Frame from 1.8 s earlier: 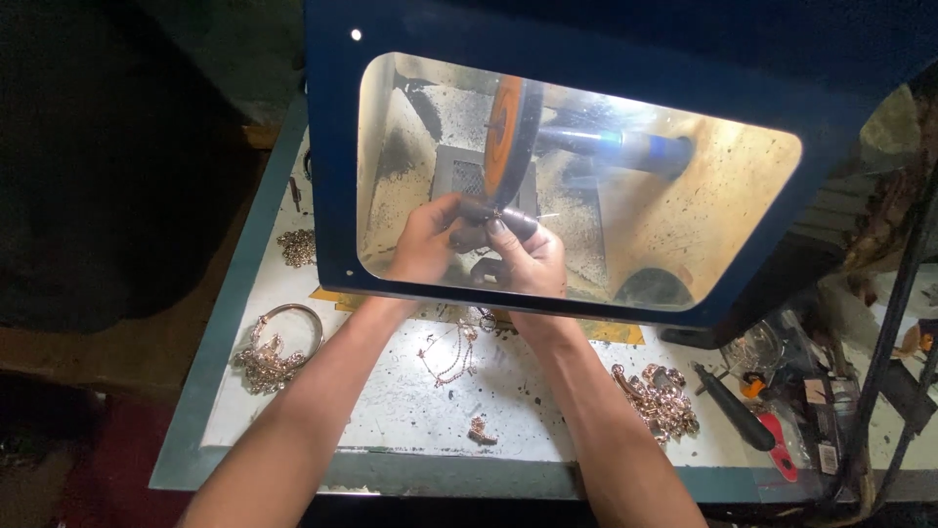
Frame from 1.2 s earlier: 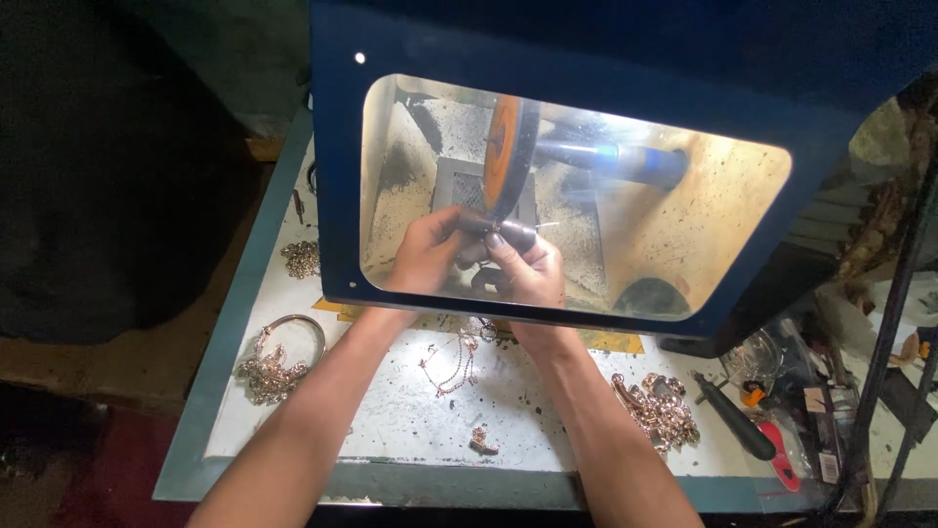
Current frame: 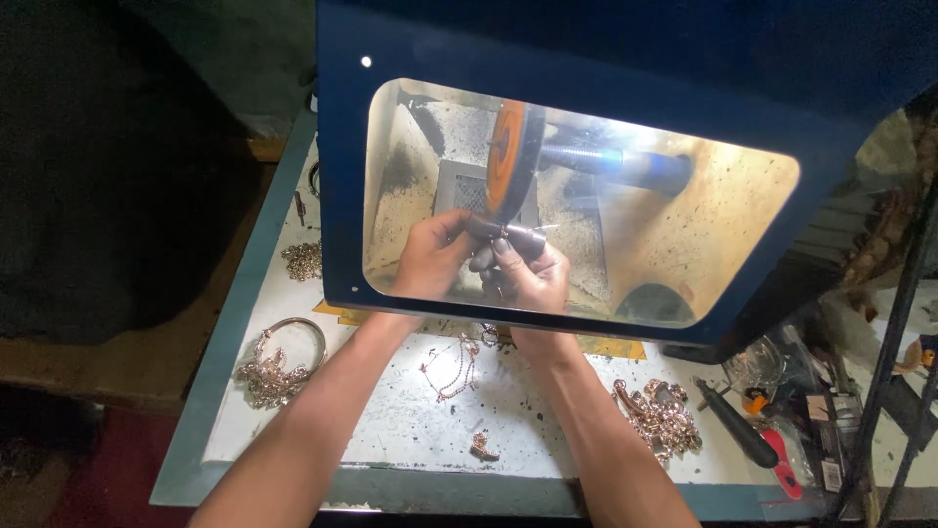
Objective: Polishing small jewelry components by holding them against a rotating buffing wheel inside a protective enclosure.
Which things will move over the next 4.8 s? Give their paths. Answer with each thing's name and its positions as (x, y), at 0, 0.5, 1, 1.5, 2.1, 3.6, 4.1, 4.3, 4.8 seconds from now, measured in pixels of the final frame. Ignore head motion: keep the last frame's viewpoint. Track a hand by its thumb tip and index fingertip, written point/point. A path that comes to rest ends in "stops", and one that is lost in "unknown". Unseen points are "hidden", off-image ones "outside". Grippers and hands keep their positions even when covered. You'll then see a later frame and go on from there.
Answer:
thin rose-gold chain bracelet: (503, 232) (499, 231) (497, 231) (490, 236) (500, 234) (485, 227) (497, 230) stops
left hand: (485, 226)/(499, 224) (480, 228)/(497, 217) (481, 226)/(493, 220) (467, 218)/(482, 214) (487, 243)/(488, 219) (479, 217)/(485, 208) (484, 242)/(499, 224) stops
right hand: (494, 235)/(490, 235) (492, 232)/(485, 230) (487, 232)/(479, 231) (483, 246)/(479, 243) (498, 233)/(490, 235) (487, 248)/(475, 246) (491, 231)/(477, 229) stops

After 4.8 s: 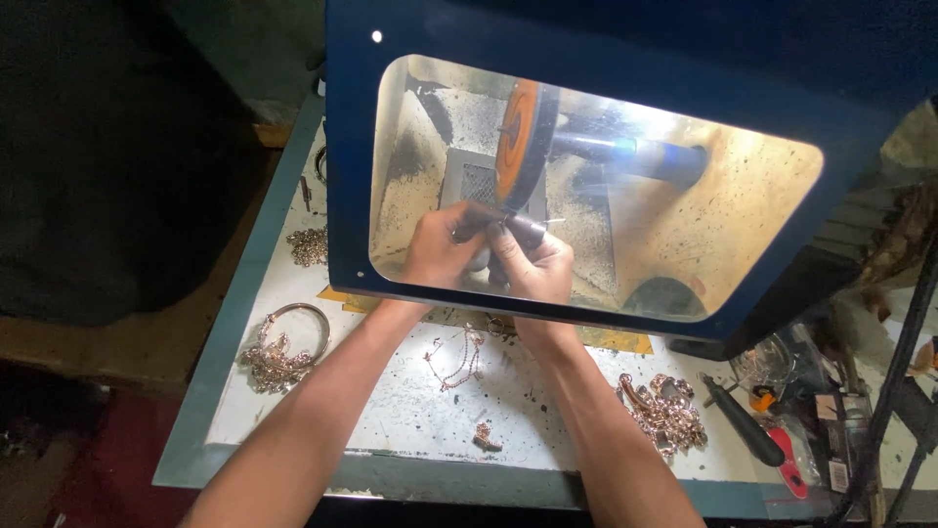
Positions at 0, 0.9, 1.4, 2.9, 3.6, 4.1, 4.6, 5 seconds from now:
left hand: (491, 233)/(505, 215) (501, 225)/(510, 218) (500, 221)/(504, 222) (494, 230)/(511, 221) (481, 216)/(487, 198) (493, 236)/(497, 214) (493, 225)/(489, 197) (494, 229)/(496, 219)
right hand: (491, 222)/(481, 218) (498, 217)/(486, 220) (495, 225)/(488, 217) (495, 218)/(482, 216) (504, 230)/(497, 228) (525, 213)/(532, 202) (514, 216)/(521, 200) (515, 219)/(527, 200)

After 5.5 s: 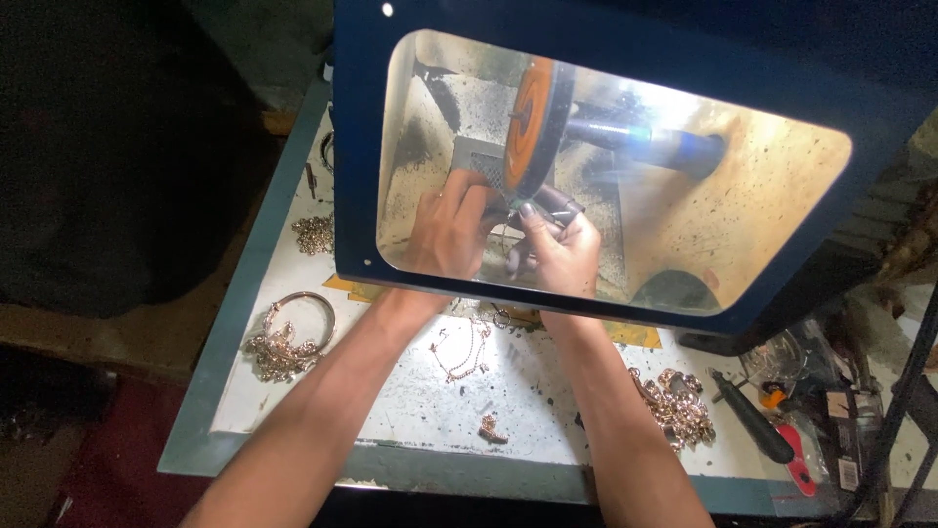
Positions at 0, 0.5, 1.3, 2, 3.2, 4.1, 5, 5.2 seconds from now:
thin rose-gold chain bracelet: (513, 210) (499, 216) (506, 207) (511, 208) (522, 428) (522, 421) (596, 409) (596, 409)
left hand: (492, 210)/(494, 205) (475, 200)/(490, 203) (497, 196)/(493, 178) (502, 199)/(495, 183) (453, 175)/(449, 212) (452, 182)/(478, 197) (452, 176)/(476, 198) (452, 177)/(464, 200)
right hand: (525, 205)/(531, 187) (499, 221)/(495, 221) (512, 200)/(500, 205) (518, 205)/(509, 205) (587, 417)/(590, 391) (543, 439)/(566, 405) (706, 433)/(746, 426) (521, 443)/(545, 405)

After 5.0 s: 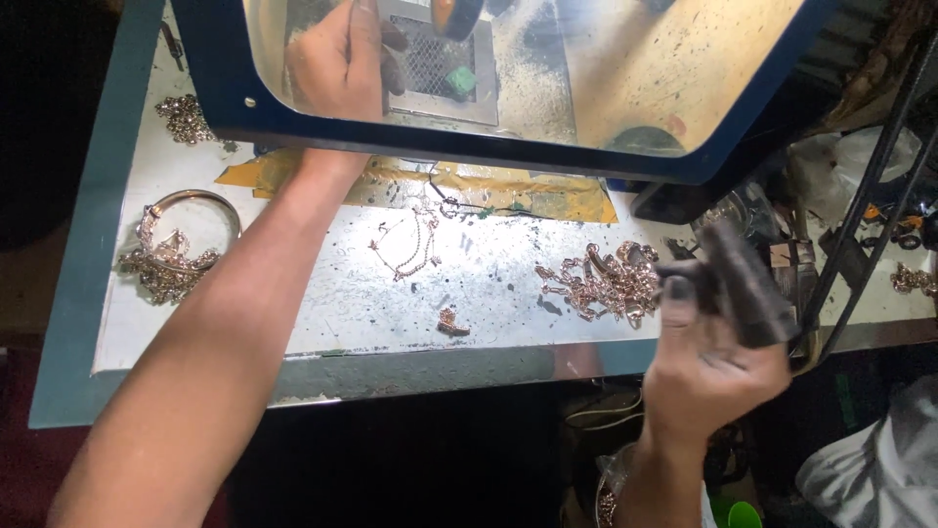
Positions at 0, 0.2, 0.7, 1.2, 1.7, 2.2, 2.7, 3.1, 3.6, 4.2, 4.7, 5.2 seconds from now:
rose-gold bracelet with curved bar: (450, 323) (450, 323) (448, 313) (468, 316) (470, 312) (461, 313) (449, 320) (490, 189) (445, 70) (394, 71) (382, 64) (388, 66)
green polishing compound lump: (460, 81) (460, 81) (460, 81) (460, 81) (460, 81) (460, 81) (460, 81) (460, 81) hidden hidden (449, 57) (434, 45)
left hand: (362, 0)/(401, 48) (362, 2)/(386, 52) outside/(401, 50) (360, 3)/(362, 70) (370, 11)/(378, 78) (370, 12)/(381, 80) (379, 14)/(400, 76) (416, 44)/(422, 93) (432, 77)/(427, 48) (408, 74)/(416, 49) (394, 61)/(396, 35) (406, 69)/(398, 37)
right hand: (679, 282)/(719, 268) (485, 329)/(508, 281) (458, 325)/(464, 275) (480, 315)/(487, 269) (487, 309)/(490, 259) (468, 331)/(472, 268) (458, 336)/(461, 290) (494, 176)/(499, 179) (442, 40)/(463, 22) (446, 115)/(435, 64) (429, 39)/(493, 7) (416, 37)/(499, 0)

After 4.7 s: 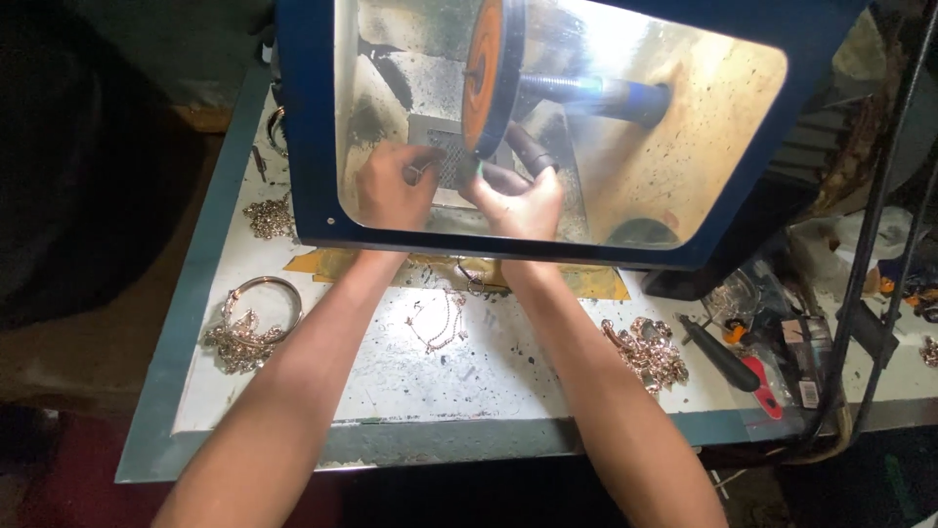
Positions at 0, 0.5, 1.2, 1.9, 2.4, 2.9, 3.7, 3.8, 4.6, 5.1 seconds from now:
rose-gold bracelet with curved bar: (421, 170) (426, 172) (440, 181) (473, 180) (478, 166) (488, 160) (483, 161) (480, 160) (460, 150) (475, 159)
green polishing compound lump: (476, 169) (464, 162) (495, 174) hidden hidden hidden hidden hidden hidden hidden
left hand: (431, 168)/(433, 149) (441, 175)/(434, 151) (452, 182)/(446, 170) (465, 187)/(465, 173) (472, 168)/(440, 148) (485, 164)/(450, 159) (473, 167)/(451, 155) (474, 159)/(446, 158) (461, 152)/(423, 160) (472, 165)/(438, 169)
right hand: (461, 161)/(511, 130) (451, 161)/(516, 126) (480, 186)/(530, 142) (478, 188)/(508, 140) (491, 162)/(535, 113) (493, 149)/(542, 104) (481, 163)/(541, 107) (481, 166)/(524, 124) (460, 151)/(500, 126) (481, 165)/(521, 127)

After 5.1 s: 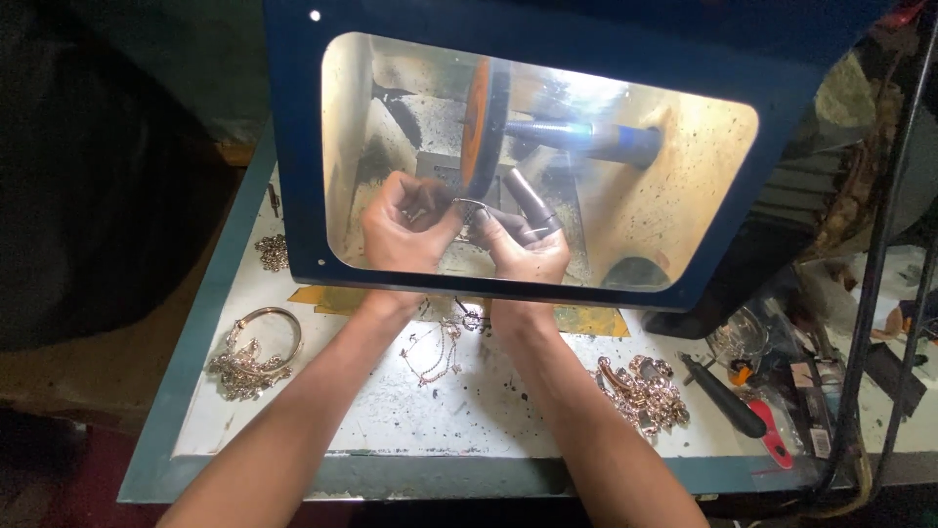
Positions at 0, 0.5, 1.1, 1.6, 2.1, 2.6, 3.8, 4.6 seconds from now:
left hand: (465, 208)/(431, 212) (454, 211)/(450, 190) (464, 220)/(463, 201) (465, 219)/(458, 195) (475, 215)/(454, 195) (471, 209)/(447, 191) (452, 196)/(438, 188) (443, 204)/(435, 190)
right hand: (472, 209)/(513, 172) (459, 203)/(510, 163) (454, 220)/(497, 173) (473, 220)/(511, 170) (486, 207)/(529, 152) (475, 205)/(519, 151) (472, 207)/(498, 182) (462, 210)/(492, 177)

